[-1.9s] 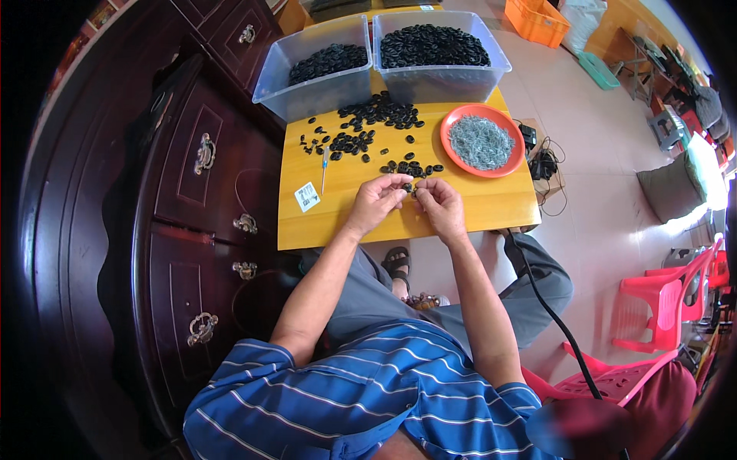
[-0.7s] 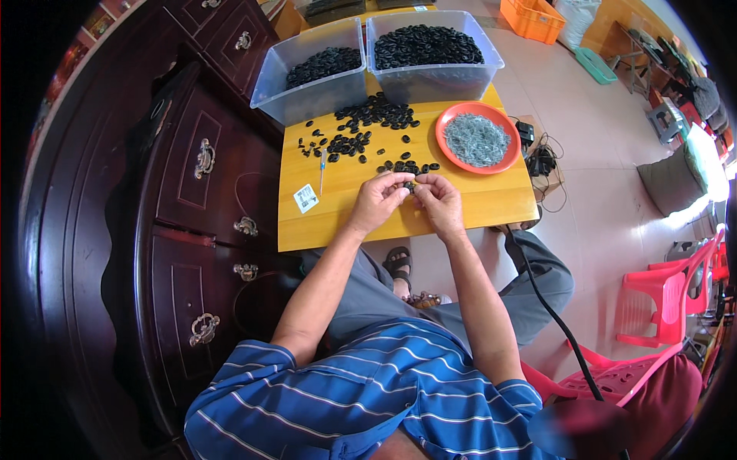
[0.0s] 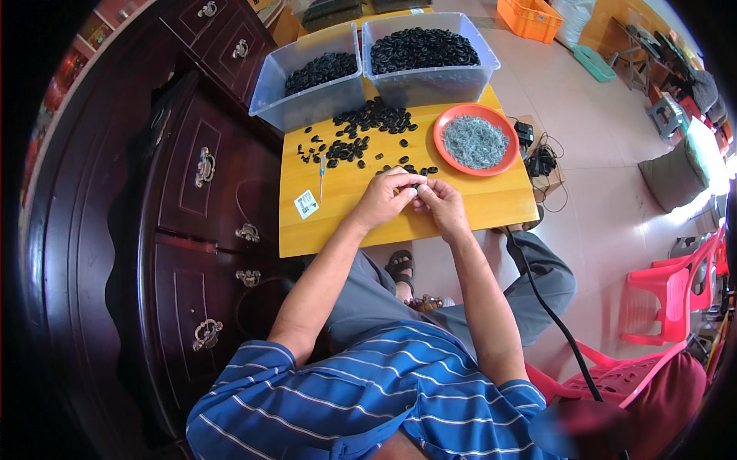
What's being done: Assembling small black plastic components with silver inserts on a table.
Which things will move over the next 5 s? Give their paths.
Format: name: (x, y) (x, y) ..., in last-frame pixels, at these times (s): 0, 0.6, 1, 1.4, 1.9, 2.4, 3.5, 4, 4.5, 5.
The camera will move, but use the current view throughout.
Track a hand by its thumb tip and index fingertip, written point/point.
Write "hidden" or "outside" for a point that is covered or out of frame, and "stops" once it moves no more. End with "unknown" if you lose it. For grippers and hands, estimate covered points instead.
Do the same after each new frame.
small black plastic insert: hidden hidden hidden hidden hidden hidden (386, 172) (379, 194) (424, 184) (428, 183)
left hand: (412, 194)/(423, 183) (420, 193)/(422, 177) (418, 191)/(421, 178) (418, 191)/(420, 181) (419, 189)/(417, 179) (371, 144)/(375, 138) (383, 178)/(385, 171) (380, 198)/(377, 197) (417, 184)/(416, 184) (431, 168)/(432, 167)
right hand: (419, 187)/(416, 187) (430, 181)/(424, 184) (428, 180)/(423, 186) (425, 181)/(422, 188) (425, 180)/(420, 187) (416, 186)/(414, 193) (419, 186)/(416, 190) (420, 186)/(417, 191) (432, 182)/(422, 190) (434, 184)/(429, 179)

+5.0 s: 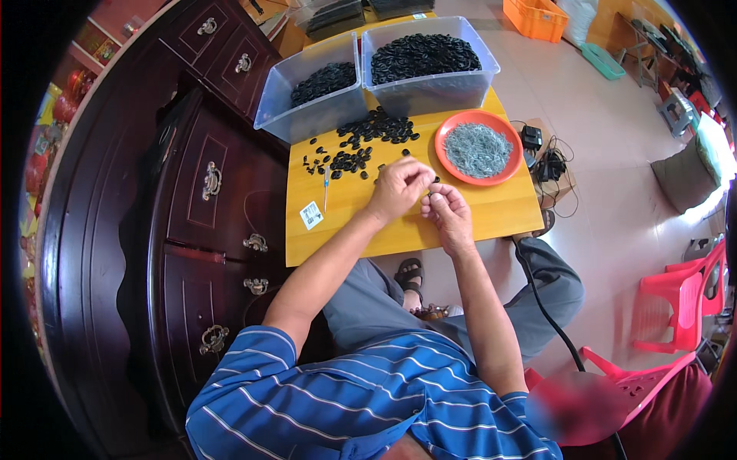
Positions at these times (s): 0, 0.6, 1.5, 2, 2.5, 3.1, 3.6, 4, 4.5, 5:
tiny silver spring: hidden hidden (454, 166) hidden hidden hidden (422, 196) (420, 195) stops
left hand: (431, 179)/(432, 177) (447, 175)/(452, 167) (446, 171)/(447, 170) (427, 179)/(436, 158) (419, 197)/(430, 182) (413, 197)/(416, 182) (417, 197)/(418, 192) (413, 193)/(409, 196) stops
right hand: (435, 194)/(431, 189) (425, 203)/(421, 200) (426, 202)/(422, 199) (432, 195)/(426, 194) (425, 194)/(421, 196) (421, 199)/(420, 203) (426, 196)/(424, 203) (421, 198)/(419, 204) stops

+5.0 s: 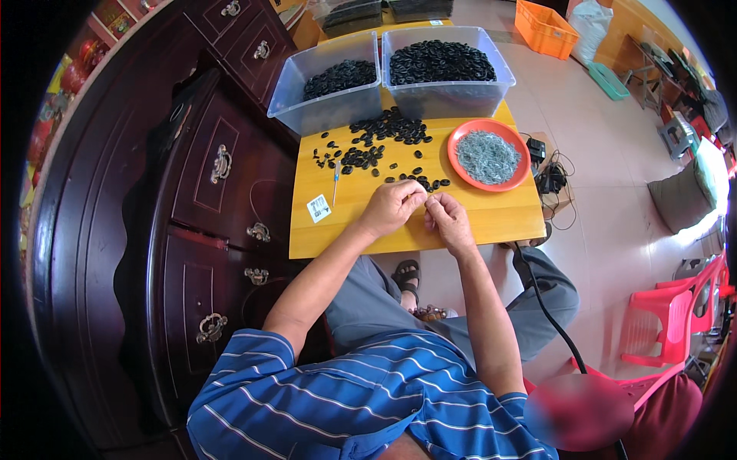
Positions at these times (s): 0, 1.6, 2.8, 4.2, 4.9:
tiny silver spring: (427, 195) hidden hidden (415, 209) (415, 209)
left hand: (423, 197)/(420, 197) (410, 207)/(409, 215) stops
right hand: (429, 201)/(427, 207) (481, 182)/(477, 179) (431, 204)/(427, 206) (423, 211)/(422, 206) (422, 211)/(422, 206)

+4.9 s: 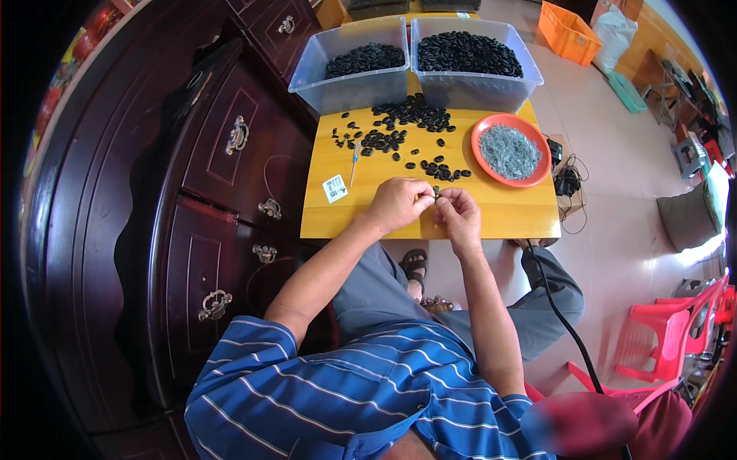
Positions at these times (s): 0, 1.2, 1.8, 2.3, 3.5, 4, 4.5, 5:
small black plastic insert: (438, 197) (430, 205) (434, 198) (444, 193) (451, 187) (472, 179) (478, 176) (477, 175)
tiny silver spring: (434, 197) (428, 204) (432, 197) (441, 192) (450, 185) (471, 177) hidden hidden
left hand: (431, 199)/(430, 197) (423, 205)/(422, 204) (429, 199)/(426, 199) (433, 190)/(431, 191) (411, 173)/(413, 170) (460, 212)/(464, 205) (463, 226)/(470, 217) (459, 229)/(467, 217)
right hand: (440, 200)/(441, 195) (433, 208)/(434, 205) (438, 200)/(439, 197) (444, 197)/(446, 192) (452, 190)/(450, 185) (474, 184)/(473, 176) stops

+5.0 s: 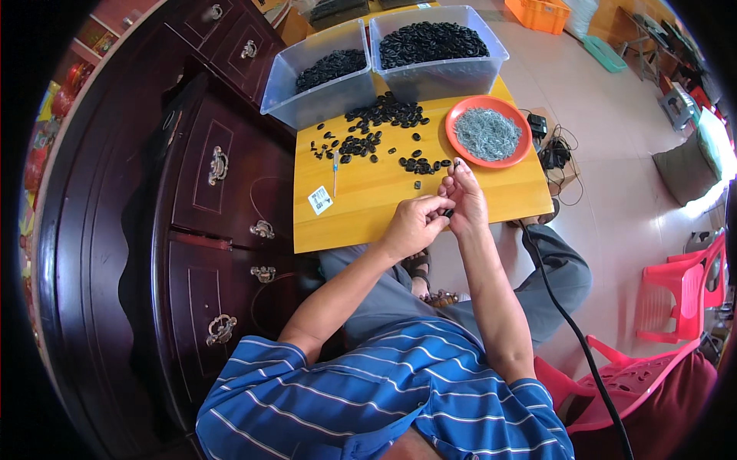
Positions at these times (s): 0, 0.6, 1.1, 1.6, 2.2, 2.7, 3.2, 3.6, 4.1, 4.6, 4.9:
small black plastic insert: (457, 163) (454, 171) (456, 169) (439, 184) (436, 190) (436, 190) (434, 191) (436, 190) hidden hidden hidden
black oval plastic shell: (448, 213) (449, 207) (449, 218) (415, 185) (423, 186) (426, 187) (425, 187) (429, 189) (431, 192) (437, 185) (440, 183)
left hand: (447, 220)/(453, 207) (447, 206)/(448, 202) (446, 220)/(447, 213) (418, 190)/(417, 178) (423, 193)/(427, 178) (425, 195)/(430, 180) (425, 194)/(430, 180) (429, 196)/(434, 184) (427, 198)/(436, 187) (441, 196)/(437, 169) (441, 191)/(439, 177)
right hand: (459, 168)/(457, 160) (457, 174)/(455, 167) (460, 173)/(459, 167) (443, 183)/(444, 178) (439, 190)/(439, 185) (440, 190)/(441, 185) (439, 192)/(439, 187) (439, 192)/(438, 187) (437, 193)/(435, 191) (446, 182)/(439, 185) (451, 181)/(444, 184)

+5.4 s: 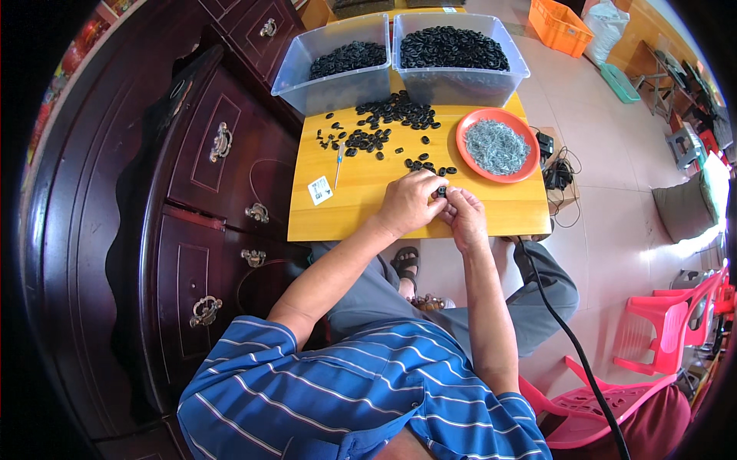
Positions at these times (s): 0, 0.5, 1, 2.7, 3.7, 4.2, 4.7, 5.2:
small black plastic insert: (398, 151) (398, 151) (398, 151) (398, 151) (454, 185) (459, 193) hidden hidden
left hand: (443, 199)/(444, 184) (442, 196)/(443, 187) (441, 196)/(443, 186) (399, 154)/(398, 146) (447, 183)/(447, 182) (459, 177)/(463, 173) (466, 172)/(472, 162) (471, 173)/(473, 164)
right hand: (452, 189)/(446, 191) (451, 190)/(445, 192) (451, 188)/(444, 193) (442, 191)/(438, 196) (462, 185)/(448, 190) (465, 193)/(460, 187) (449, 197)/(444, 190) (446, 198)/(442, 191)

